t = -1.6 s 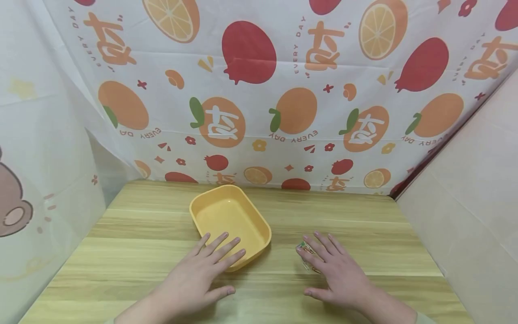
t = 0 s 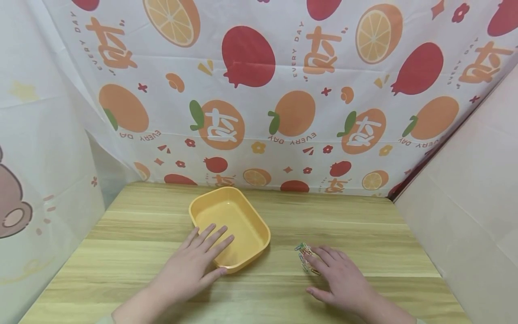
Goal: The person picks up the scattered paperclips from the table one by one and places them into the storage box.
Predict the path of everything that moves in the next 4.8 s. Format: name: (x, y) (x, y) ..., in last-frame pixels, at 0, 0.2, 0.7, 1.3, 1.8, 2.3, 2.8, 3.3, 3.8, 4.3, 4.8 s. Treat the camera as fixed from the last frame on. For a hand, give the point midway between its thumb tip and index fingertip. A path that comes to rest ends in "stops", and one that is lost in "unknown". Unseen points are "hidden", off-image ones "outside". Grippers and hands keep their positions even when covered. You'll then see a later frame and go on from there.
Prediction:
left hand: (217, 254) (217, 253) (215, 248) (211, 240) (208, 232) (205, 227) (204, 225) (204, 222) (201, 218) unknown
right hand: (292, 274) (294, 274) (298, 272) (300, 270) (301, 274) (302, 275) (302, 275) (302, 275) (303, 276) (303, 278) (304, 280)

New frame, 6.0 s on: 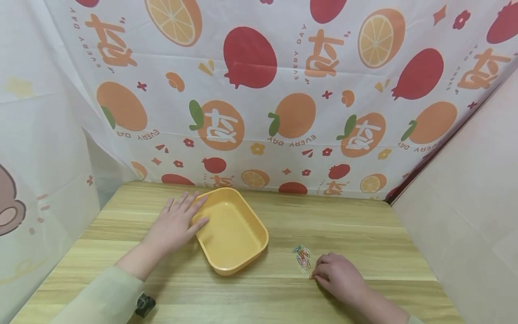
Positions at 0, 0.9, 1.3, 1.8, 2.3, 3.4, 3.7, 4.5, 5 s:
red paperclip: (312, 277) (305, 266) (305, 260) (304, 254) (300, 253) (295, 250) (295, 249) (292, 242) (282, 236)
right hand: (299, 281) (294, 268) (294, 264) (292, 258) (290, 256) (287, 254) (286, 253) (280, 245) (270, 238)

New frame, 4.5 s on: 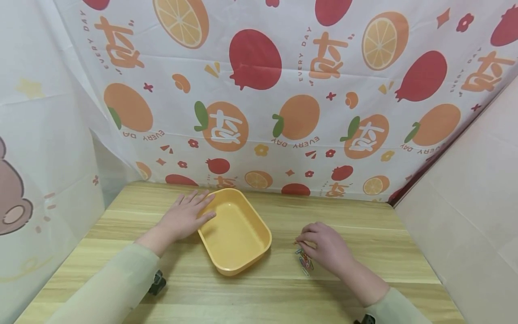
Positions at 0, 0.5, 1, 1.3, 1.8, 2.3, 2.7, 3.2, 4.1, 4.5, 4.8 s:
red paperclip: (295, 242) (285, 236) (273, 229) (262, 227) (249, 228) (244, 232) (241, 237) (237, 243) (232, 245) stops
right hand: (284, 245) (273, 239) (260, 232) (249, 229) (238, 230) (232, 233) (228, 238) (226, 245) (222, 242) (222, 237) (222, 232)

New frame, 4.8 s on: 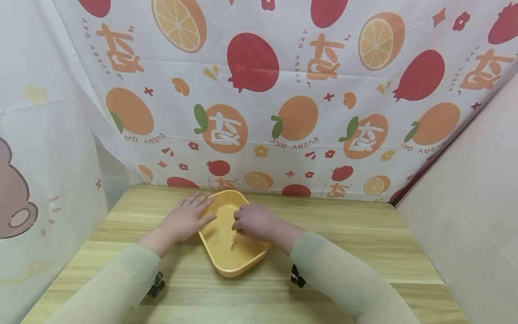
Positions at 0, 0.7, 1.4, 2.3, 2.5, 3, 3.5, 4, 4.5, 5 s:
right hand: (222, 233) (236, 223) (270, 233) (300, 252) stops

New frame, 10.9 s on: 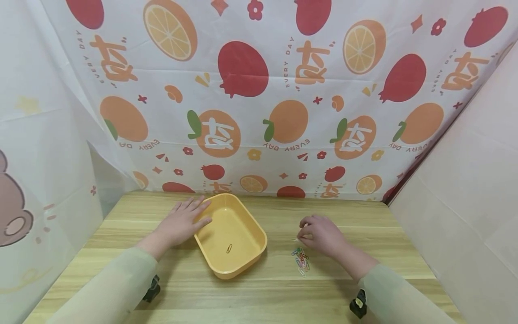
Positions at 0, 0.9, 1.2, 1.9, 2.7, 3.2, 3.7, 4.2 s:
white paperclip: (296, 240) (278, 231) (266, 230) (247, 235) (232, 243) (233, 247) stops
right hand: (286, 241) (266, 232) (255, 231) (236, 236) (221, 244) (218, 251) (220, 246) (223, 237)

